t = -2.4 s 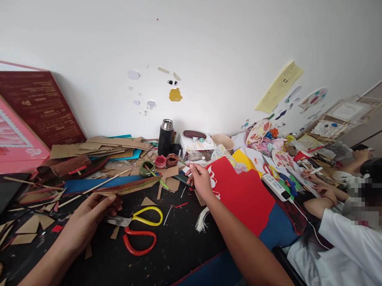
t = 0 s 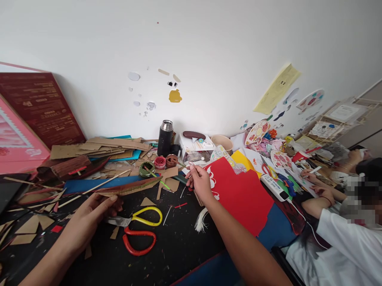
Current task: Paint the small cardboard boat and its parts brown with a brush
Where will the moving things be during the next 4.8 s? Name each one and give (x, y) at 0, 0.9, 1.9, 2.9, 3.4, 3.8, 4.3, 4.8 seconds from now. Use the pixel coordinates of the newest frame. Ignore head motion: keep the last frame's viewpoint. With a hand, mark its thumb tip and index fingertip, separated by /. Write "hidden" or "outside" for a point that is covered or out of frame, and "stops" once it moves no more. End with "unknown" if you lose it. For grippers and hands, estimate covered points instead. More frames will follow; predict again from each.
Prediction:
thin green-handled paintbrush: (186, 167) (184, 168) (184, 167) (187, 168) (187, 169) (183, 170) (152, 176) (125, 190)
long narrow cardboard strip: (129, 188) (129, 188) (129, 188) (127, 187) (126, 186) (120, 182) (108, 177) (104, 178)
left hand: (119, 194)/(117, 200) (119, 194)/(117, 199) (120, 194)/(117, 200) (116, 193)/(114, 199) (114, 193)/(112, 198) (106, 190)/(103, 195) (97, 187)/(92, 193) (93, 187)/(87, 192)
right hand: (189, 164)/(186, 170) (188, 166)/(185, 171) (188, 166)/(185, 171) (196, 160)/(190, 169) (201, 157)/(195, 170) (200, 154)/(191, 169) (173, 167)/(162, 178) (151, 182)/(134, 199)

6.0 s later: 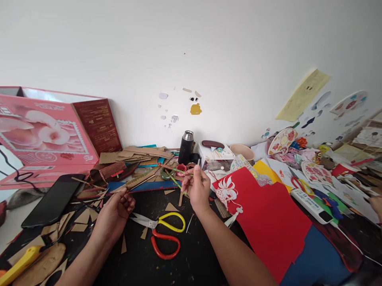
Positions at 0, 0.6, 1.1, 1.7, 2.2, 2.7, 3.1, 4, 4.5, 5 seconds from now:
thin green-handled paintbrush: (178, 171) (172, 183) (156, 187) (170, 182) (177, 181) (166, 190) (166, 190) (173, 184) (170, 186) (169, 186)
right hand: (198, 164)/(186, 175) (192, 175)/(179, 187) (177, 177)/(162, 191) (186, 171)/(173, 182) (196, 172)/(184, 183) (186, 179)/(173, 192) (187, 180)/(173, 192) (191, 176)/(177, 187) (188, 178)/(176, 189) (187, 178)/(175, 189)

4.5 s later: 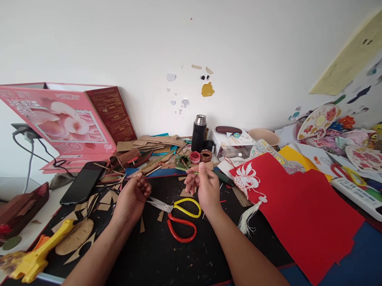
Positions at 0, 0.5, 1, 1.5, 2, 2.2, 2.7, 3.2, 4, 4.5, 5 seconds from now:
thin green-handled paintbrush: (182, 169) (182, 170) (184, 169) (189, 166) (192, 164) (186, 168) (188, 166) (193, 163) (188, 166) (193, 162) (193, 160)
right hand: (202, 160)/(189, 173) (201, 161)/(188, 174) (204, 159)/(190, 172) (209, 158)/(194, 170) (211, 156)/(196, 168) (204, 159)/(190, 172) (207, 157)/(194, 170) (211, 155)/(198, 167) (206, 157)/(194, 171) (215, 155)/(199, 166) (216, 154)/(201, 165)

